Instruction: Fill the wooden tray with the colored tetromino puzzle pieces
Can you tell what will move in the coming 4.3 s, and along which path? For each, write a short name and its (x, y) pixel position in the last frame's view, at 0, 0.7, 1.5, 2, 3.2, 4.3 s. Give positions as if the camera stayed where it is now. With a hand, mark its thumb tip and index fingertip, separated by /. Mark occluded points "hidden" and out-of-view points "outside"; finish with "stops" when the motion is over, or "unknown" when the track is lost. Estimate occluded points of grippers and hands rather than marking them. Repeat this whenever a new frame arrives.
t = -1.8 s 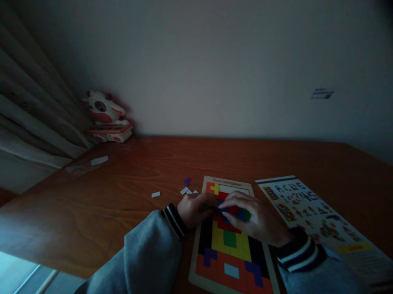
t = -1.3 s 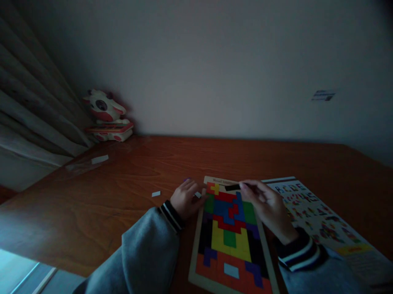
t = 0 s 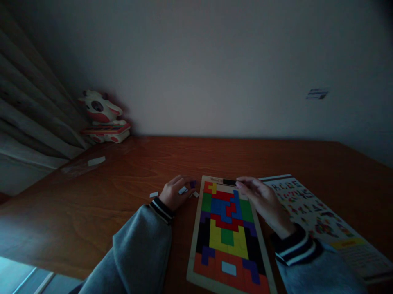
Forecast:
black straight puzzle piece: (230, 182) (217, 192) hidden hidden (220, 190) (224, 190)
left hand: (194, 188)/(195, 180) (208, 204)/(209, 192) (218, 217)/(221, 205) (215, 211)/(219, 200) stops
right hand: (238, 185)/(237, 182) (227, 196)/(223, 194) (219, 209)/(215, 208) (218, 207)/(215, 205) (227, 198)/(225, 189) (229, 192)/(227, 189)

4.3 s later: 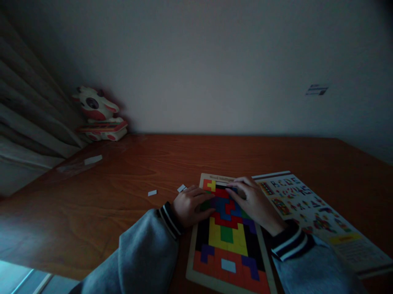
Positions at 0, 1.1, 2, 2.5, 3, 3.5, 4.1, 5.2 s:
purple T-shaped puzzle piece: hidden (248, 176) (245, 180) (243, 187) (243, 190) (245, 192) (242, 192) (242, 189)
left hand: (214, 210)/(216, 196) (208, 201)/(213, 195) (207, 201)/(212, 199) (207, 200)/(212, 199) (207, 201)/(212, 199) (207, 201)/(212, 199) (201, 198)/(206, 197) (202, 200)/(207, 198)
right hand: (228, 190)/(226, 186) (250, 176)/(249, 171) (247, 184)/(242, 182) (245, 190)/(241, 189) (242, 192)/(245, 192) (246, 187)/(243, 184) (240, 195)/(243, 195) (246, 191)/(241, 190)

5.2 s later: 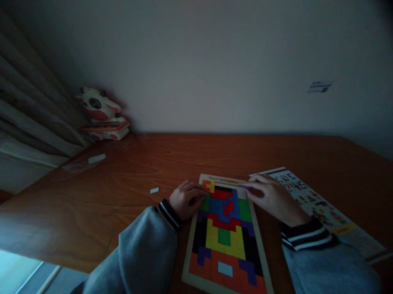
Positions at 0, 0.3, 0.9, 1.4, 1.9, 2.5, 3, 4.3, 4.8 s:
purple T-shaped puzzle piece: (243, 187) (242, 192) (243, 192) (243, 194) (237, 193) stops
small white rectangular piece: (154, 190) (154, 190) (154, 190) (154, 190) (154, 190) (157, 191) (159, 191) (183, 181) (183, 184)
left hand: (203, 198)/(208, 196) (203, 197)/(208, 196) (203, 197)/(208, 196) (202, 198)/(208, 197) (180, 190)/(185, 184) (162, 191)/(166, 187) (160, 195)/(163, 189) (180, 186)/(183, 184) (180, 188)/(181, 186)
right hand: (247, 189)/(242, 187) (242, 193)/(238, 192) (243, 189)/(240, 189) (243, 189)/(242, 191) (246, 183)/(242, 180) (244, 188)/(241, 183) (207, 187)/(208, 187) (186, 188)/(190, 183) (197, 187)/(199, 188)

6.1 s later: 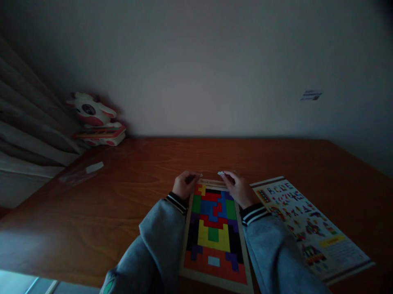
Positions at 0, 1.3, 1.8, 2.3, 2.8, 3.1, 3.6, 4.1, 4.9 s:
small white rectangular piece: hidden hidden hidden hidden hidden hidden (207, 177) (223, 183) (222, 188)
small white rectangular piece: (220, 173) (210, 185) (211, 185) (212, 185) (208, 187) stops
small white rectangular piece: (222, 174) hidden (213, 184) (218, 186) stops
right hand: (223, 175)/(221, 174) (210, 184)/(210, 187) (212, 181)/(212, 184) (219, 186)/(220, 188) (208, 183)/(215, 181) (217, 183)/(223, 178) (210, 177)/(214, 176) (224, 180)/(223, 181) (215, 177)/(220, 178)

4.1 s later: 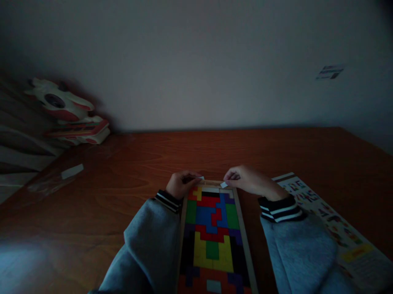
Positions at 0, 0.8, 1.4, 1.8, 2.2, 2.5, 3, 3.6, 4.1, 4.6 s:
small white rectangular piece: (202, 178) (203, 180) (225, 182) (231, 193) (232, 195) (230, 195) (231, 197) stops
left hand: (201, 180)/(201, 178) (202, 181)/(202, 179) (202, 181)/(202, 180) (201, 180)/(201, 181) (202, 180)/(202, 182) (202, 181)/(202, 182) (202, 181)/(202, 183) (182, 176)/(184, 174) (164, 214)/(169, 209) (168, 248)/(171, 226)
right hand: (224, 182)/(224, 183) (214, 180)/(219, 180) (223, 177)/(222, 180) (228, 189)/(228, 186) (229, 190)/(237, 186) (227, 190)/(235, 184) (228, 193)/(232, 184) (235, 175)/(233, 171) (253, 205)/(246, 193) (254, 254)/(250, 227)

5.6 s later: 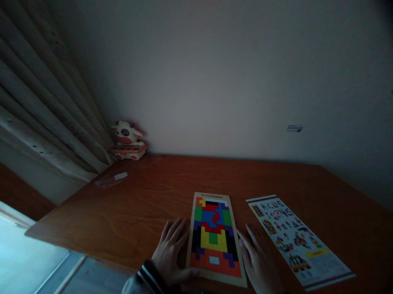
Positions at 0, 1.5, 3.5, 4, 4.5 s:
wooden puzzle tray: (214, 234) (214, 234) hidden (238, 210) (204, 205)
black straight puzzle piece: (212, 203) (212, 203) hidden (236, 185) hidden
purple T-shaped puzzle piece: (225, 207) (225, 207) hidden (248, 184) hidden
small white rectangular piece: (226, 204) (226, 204) hidden (248, 180) hidden
small white rectangular piece: (221, 201) (221, 201) hidden (244, 181) hidden
small white rectangular piece: (209, 199) (209, 199) hidden (233, 183) hidden
small white rectangular piece: (215, 200) (215, 200) hidden (238, 182) hidden
left hand: (195, 272)/(191, 227) (192, 260)/(191, 226) (198, 252)/(201, 229) (190, 233)/(190, 219) (172, 227)/(172, 216)
right hand: (239, 246)/(237, 231) (236, 256)/(241, 233) unknown

